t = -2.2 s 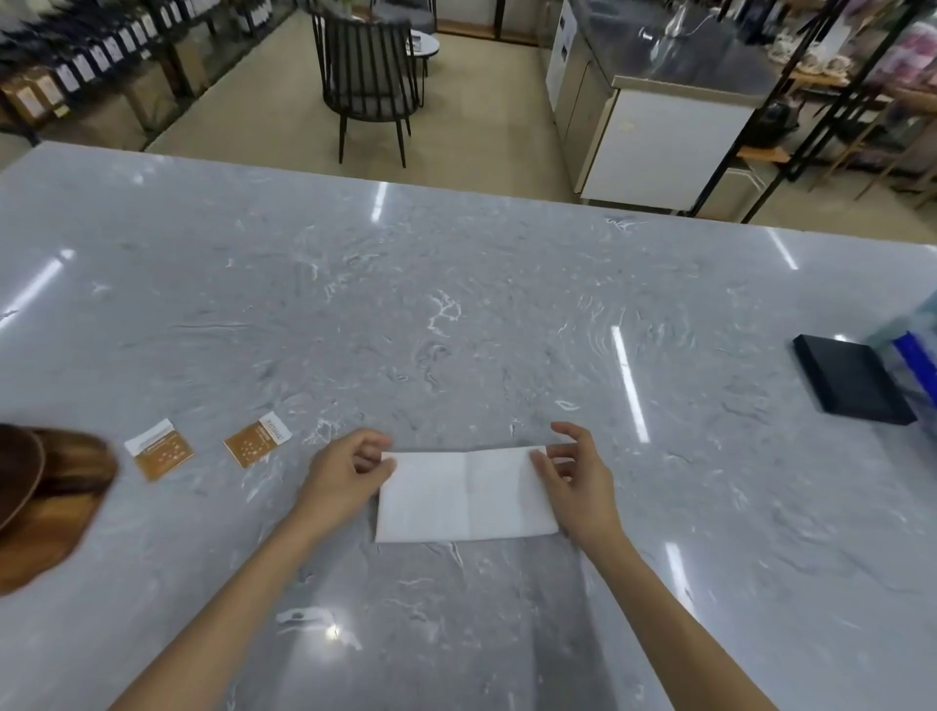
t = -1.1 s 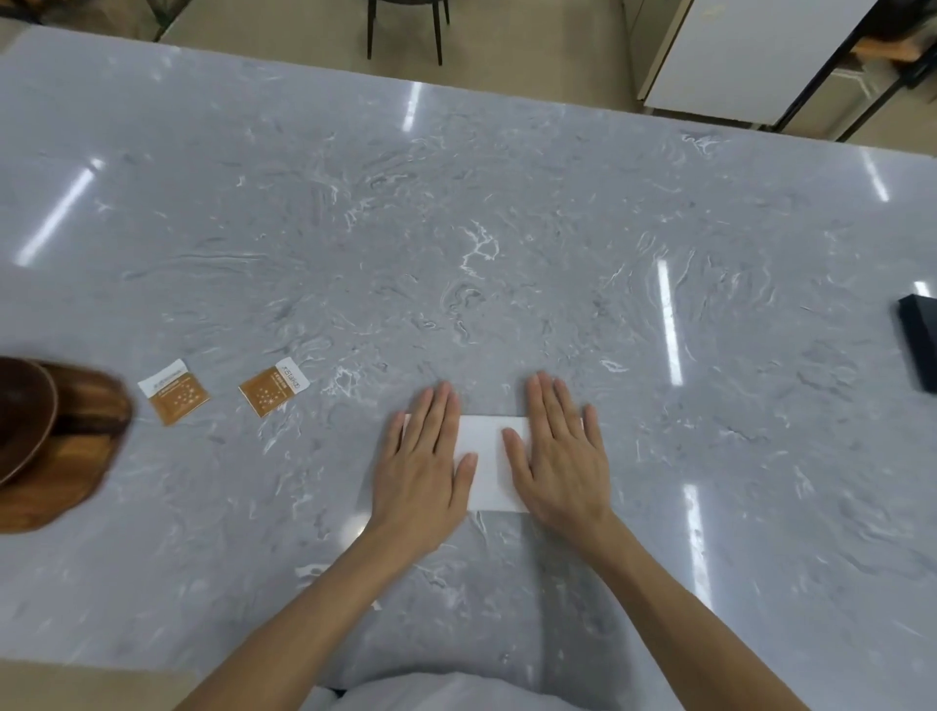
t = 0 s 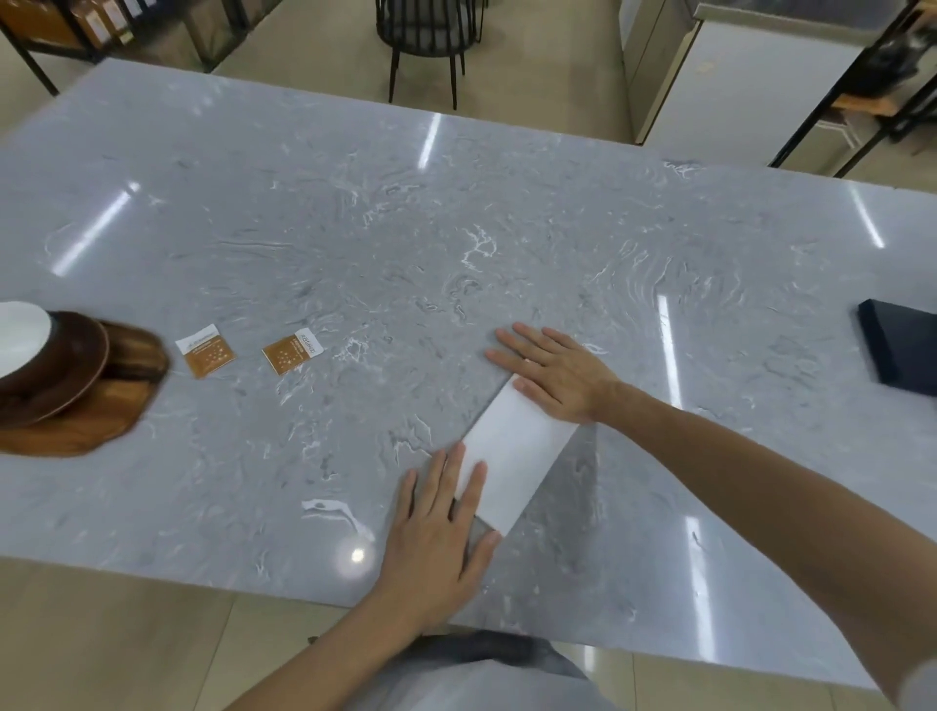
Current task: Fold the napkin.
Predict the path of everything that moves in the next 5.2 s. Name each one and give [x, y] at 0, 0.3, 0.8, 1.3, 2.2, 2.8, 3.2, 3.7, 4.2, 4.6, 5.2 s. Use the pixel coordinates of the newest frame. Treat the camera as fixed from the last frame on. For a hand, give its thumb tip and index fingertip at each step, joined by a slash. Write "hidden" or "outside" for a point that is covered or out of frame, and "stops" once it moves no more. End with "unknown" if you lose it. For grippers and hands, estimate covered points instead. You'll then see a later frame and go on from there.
white paper napkin: [518, 452] [524, 454] [526, 457] [532, 446] [542, 418] [545, 413] [551, 416] [542, 413] [542, 407] [542, 409] [529, 414]
left hand: [494, 529]/[479, 461] [468, 526]/[479, 481] [468, 523]/[483, 507] [472, 482]/[505, 463] [501, 415]/[502, 391] [512, 403]/[517, 377] [541, 401]/[553, 370] [536, 411]/[540, 359] [486, 449]/[518, 423] [507, 406]/[524, 400] [504, 402]/[507, 397]
right hand: [521, 377]/[496, 346] [552, 442]/[554, 414] [542, 554]/[543, 541] [571, 519]/[563, 498] [574, 440]/[598, 413] [581, 428]/[591, 417] [565, 422]/[579, 395] [546, 417]/[572, 374] [563, 460]/[561, 427] [563, 448]/[571, 414] [563, 418]/[562, 405]

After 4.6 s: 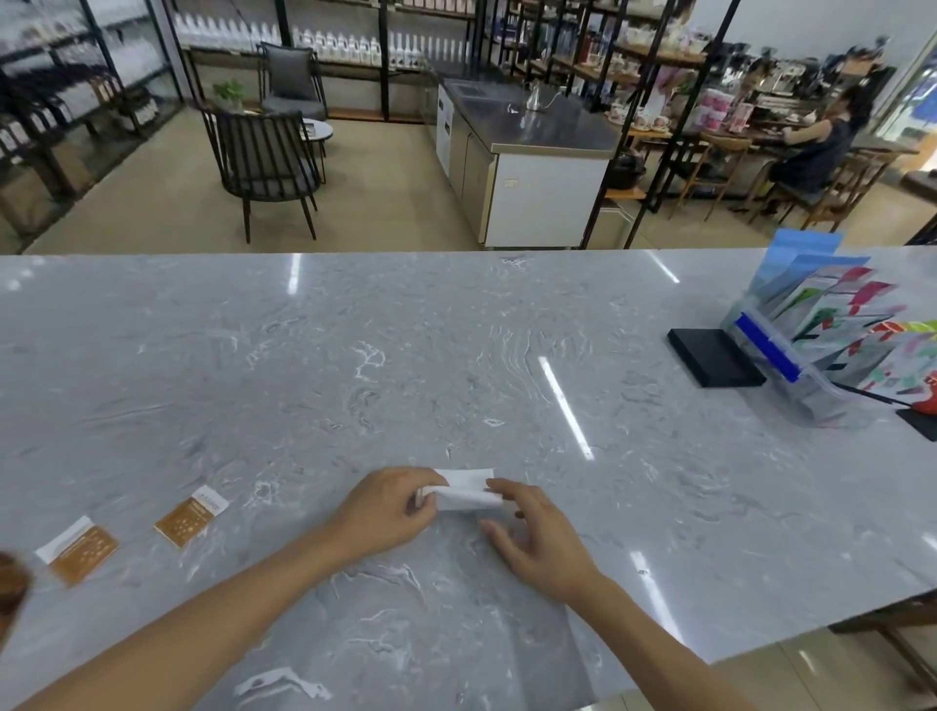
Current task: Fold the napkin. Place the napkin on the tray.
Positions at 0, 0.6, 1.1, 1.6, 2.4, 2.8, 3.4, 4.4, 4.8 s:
white paper napkin: [461, 491] [451, 500] [452, 492] [449, 493] [441, 484] [420, 470] [344, 551] outside outside
left hand: [430, 500]/[443, 489] [426, 497]/[428, 491] [434, 472]/[436, 460] [436, 488]/[412, 442] [427, 485]/[405, 445] [401, 468]/[403, 434] [313, 535]/[322, 511] outside outside
right hand: [489, 521]/[488, 488] [482, 493]/[478, 482] [481, 493]/[476, 472] [475, 498]/[486, 466] [459, 480]/[468, 475] [447, 463]/[458, 453] [385, 552]/[398, 511] outside outside

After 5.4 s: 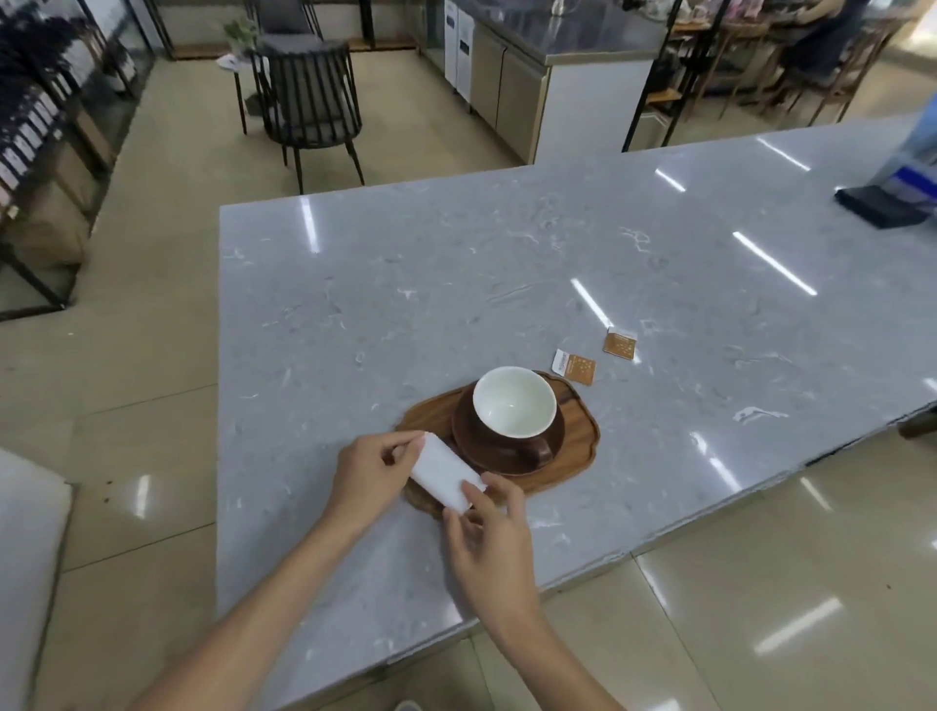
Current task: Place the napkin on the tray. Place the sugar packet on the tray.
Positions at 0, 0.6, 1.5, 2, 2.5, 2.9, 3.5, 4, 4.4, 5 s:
brown and white sugar packet: [574, 367] [574, 367] [574, 367] [569, 365] [587, 354] [605, 338] [620, 396] [633, 405] [630, 393] [644, 394]
brown and white sugar packet: [621, 343] [621, 343] [621, 343] [621, 343] [621, 343] [621, 343] [620, 343] [621, 341] [651, 369] [639, 391]
left hand: [419, 445]/[425, 435] [423, 439]/[435, 414] [437, 365]/[448, 348] [534, 324]/[530, 320] [581, 338]/[553, 331] [604, 329]/[604, 327] [624, 396]/[621, 385] [637, 402]/[633, 390] [637, 385]/[614, 381] [659, 389]/[633, 376]
right hand: [452, 515]/[461, 487] [433, 511]/[440, 479] [533, 403]/[518, 393] [577, 366]/[575, 343] [590, 348]/[588, 350] [615, 329]/[606, 330] [629, 335]/[628, 322] [628, 353]/[628, 331] [659, 360]/[645, 339] [646, 382]/[633, 370]

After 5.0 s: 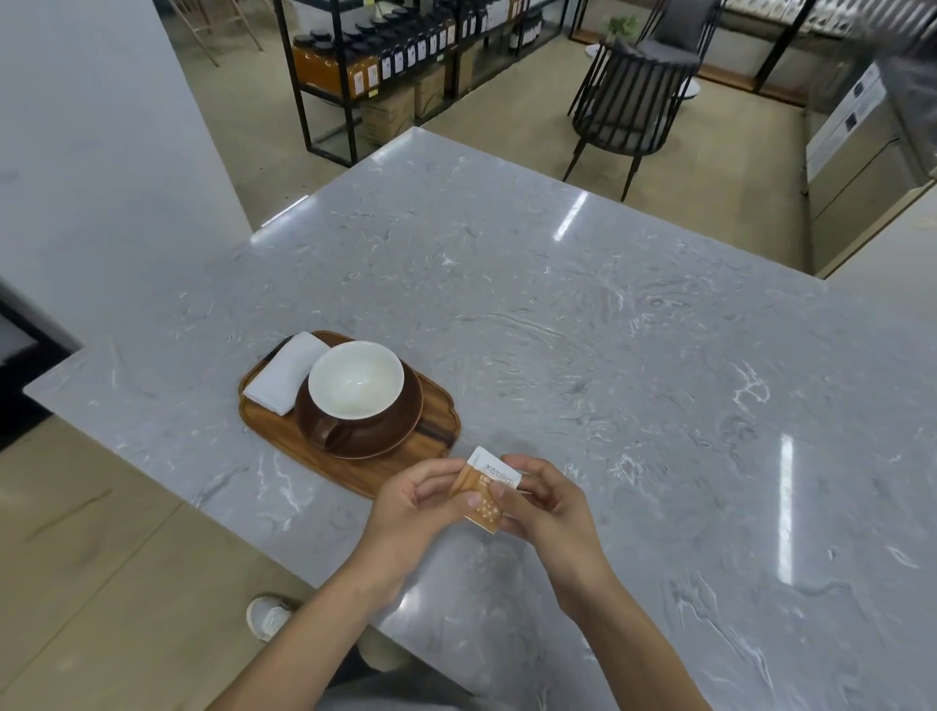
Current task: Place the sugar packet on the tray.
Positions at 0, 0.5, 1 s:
brown and white sugar packet: [477, 490] [442, 459] [420, 446]
brown and white sugar packet: [486, 487] [449, 455] [428, 443]
left hand: [481, 494]/[475, 459] [423, 491]/[427, 465] [407, 500]/[412, 463]
right hand: [495, 484]/[500, 462] [459, 448]/[459, 441] [441, 433]/[445, 431]

